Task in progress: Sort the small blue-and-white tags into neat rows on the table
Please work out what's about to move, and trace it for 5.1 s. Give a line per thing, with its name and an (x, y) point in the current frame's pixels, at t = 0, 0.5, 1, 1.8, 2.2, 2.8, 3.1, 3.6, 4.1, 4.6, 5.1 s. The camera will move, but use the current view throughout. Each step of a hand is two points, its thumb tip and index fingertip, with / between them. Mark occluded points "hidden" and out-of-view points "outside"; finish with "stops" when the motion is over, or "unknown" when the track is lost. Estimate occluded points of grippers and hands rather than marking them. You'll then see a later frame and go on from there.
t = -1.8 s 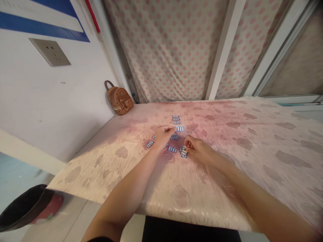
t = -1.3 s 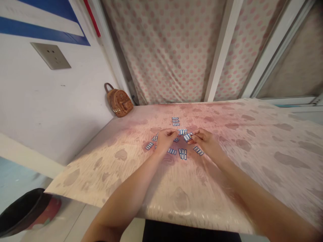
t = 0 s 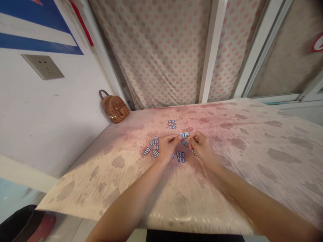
small stack of blue-and-white tags: (184, 135) (184, 135) (184, 135) (172, 131) (178, 135) (183, 139) (184, 140) (183, 138) stops
blue-and-white tag: (185, 143) (185, 143) (185, 143) (184, 142) (182, 137) (184, 140) hidden hidden hidden hidden hidden
left hand: (181, 136)/(183, 138) (181, 136)/(183, 138) (181, 136)/(182, 137) (170, 131)/(171, 132) (175, 134)/(176, 136) (180, 139)/(181, 140) (180, 139)/(181, 141) (179, 137)/(180, 139) (181, 137)/(181, 139) stops
right hand: (188, 137)/(190, 140) (187, 137)/(190, 140) (186, 139)/(182, 132) (189, 143)/(187, 143) (187, 140)/(189, 145) (188, 141)/(191, 146) (187, 141)/(190, 146) (186, 142)/(182, 134) (187, 138)/(185, 137) (187, 136)/(188, 142) (186, 136)/(189, 141)

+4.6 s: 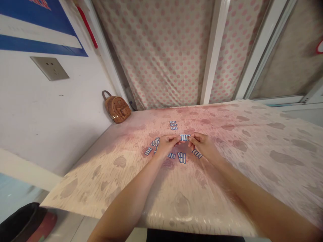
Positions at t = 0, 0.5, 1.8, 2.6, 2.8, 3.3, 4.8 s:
small stack of blue-and-white tags: (185, 138) (185, 137) (187, 139) (185, 136) (185, 137) (165, 126) (171, 130)
blue-and-white tag: hidden hidden hidden hidden hidden (172, 139) (181, 135)
left hand: (182, 136)/(184, 140) (183, 137)/(184, 139) (187, 139)/(186, 142) (184, 137)/(184, 140) (184, 137)/(184, 140) (161, 126)/(163, 127) (167, 130)/(169, 131)
right hand: (188, 137)/(190, 143) (187, 137)/(190, 142) (188, 135)/(189, 140) (186, 140)/(184, 135) (187, 138)/(188, 140) (183, 141)/(183, 142) (184, 135)/(186, 137)

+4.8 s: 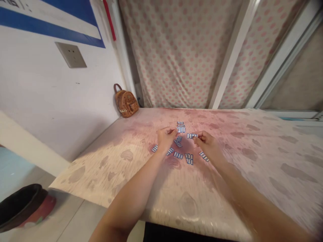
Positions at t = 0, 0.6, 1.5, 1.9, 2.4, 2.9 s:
small stack of blue-and-white tags: (181, 130) (187, 136) (191, 139) (192, 136) (191, 137) (190, 139)
blue-and-white tag: (192, 136) (197, 139) hidden hidden hidden hidden
left hand: (177, 130)/(179, 130) (185, 134)/(186, 136) (193, 138)/(191, 140) (190, 135)/(189, 137) (190, 135)/(189, 136) (188, 140)/(188, 139)
right hand: (194, 137)/(196, 139) (200, 137)/(193, 135) (197, 138)/(194, 132) (194, 139)/(191, 132) (196, 137)/(194, 136) (196, 140)/(195, 143)

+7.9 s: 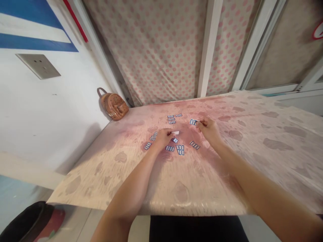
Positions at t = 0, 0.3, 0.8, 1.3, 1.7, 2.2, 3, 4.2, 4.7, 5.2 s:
blue-and-white tag: hidden hidden hidden hidden hidden hidden hidden (156, 129) (156, 128) (165, 135)
left hand: (173, 135)/(176, 135) (172, 135)/(174, 130) (176, 142)/(173, 140) (174, 141)/(173, 141) (177, 143)/(173, 141) (176, 143)/(172, 142) (166, 127)/(167, 122) (152, 129)/(152, 132) (153, 130)/(153, 133) (157, 135)/(156, 133)

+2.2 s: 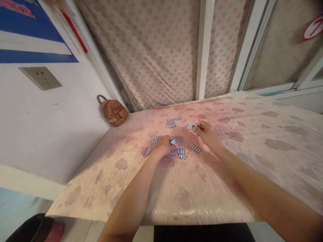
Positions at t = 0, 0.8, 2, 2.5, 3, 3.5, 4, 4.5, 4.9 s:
blue-and-white tag: (174, 143) (181, 143) stops
blue-and-white tag: hidden hidden (156, 133) (156, 133) (165, 140) (165, 140) (165, 140) hidden hidden
blue-and-white tag: hidden hidden (159, 146) (159, 146) (159, 146) (162, 146) (163, 143) (168, 144) (177, 134)
left hand: (177, 147)/(173, 147) (166, 131)/(167, 126) (152, 134)/(152, 137) (153, 134)/(153, 138) (158, 139)/(156, 138) (164, 152)/(164, 148) (164, 139)/(164, 139) (168, 142)/(166, 141) (174, 133)/(172, 132)
right hand: (195, 127)/(195, 129) (195, 128)/(195, 130) (194, 128)/(194, 130) (194, 128)/(194, 130) (193, 128)/(194, 131) (194, 129)/(194, 131) (192, 129)/(192, 132) (191, 130)/(191, 134) (188, 130)/(191, 132)

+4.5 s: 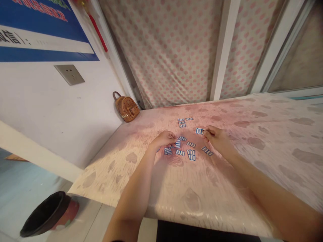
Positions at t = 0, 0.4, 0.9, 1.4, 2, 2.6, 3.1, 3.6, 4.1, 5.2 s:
few blue-and-white tags: (200, 131) (198, 132) (195, 132) (194, 133) (194, 132) (194, 131) (196, 132) (196, 133) (196, 133) (186, 130)
blue-and-white tag: (191, 144) (191, 144) (191, 144) (191, 144) (191, 144) (191, 144) (191, 144) (191, 144) (191, 144) (192, 134)
blue-and-white tag: (178, 144) (187, 134) (193, 132) hidden hidden hidden hidden hidden hidden hidden
left hand: (178, 141)/(176, 140) (184, 133)/(183, 132) (191, 133)/(190, 135) (190, 133)/(189, 130) (193, 134)/(192, 132) (193, 132)/(192, 135) (194, 133)/(192, 135) (194, 133)/(193, 135) (194, 133)/(193, 135) (181, 130)/(182, 131)
right hand: (204, 132)/(204, 136) (200, 131)/(203, 134) (198, 134)/(199, 136) (197, 135)/(198, 137) (199, 133)/(200, 139) (198, 134)/(201, 136) (200, 128)/(200, 134) (199, 130)/(200, 136) (197, 133)/(200, 138) (197, 138)/(192, 139)

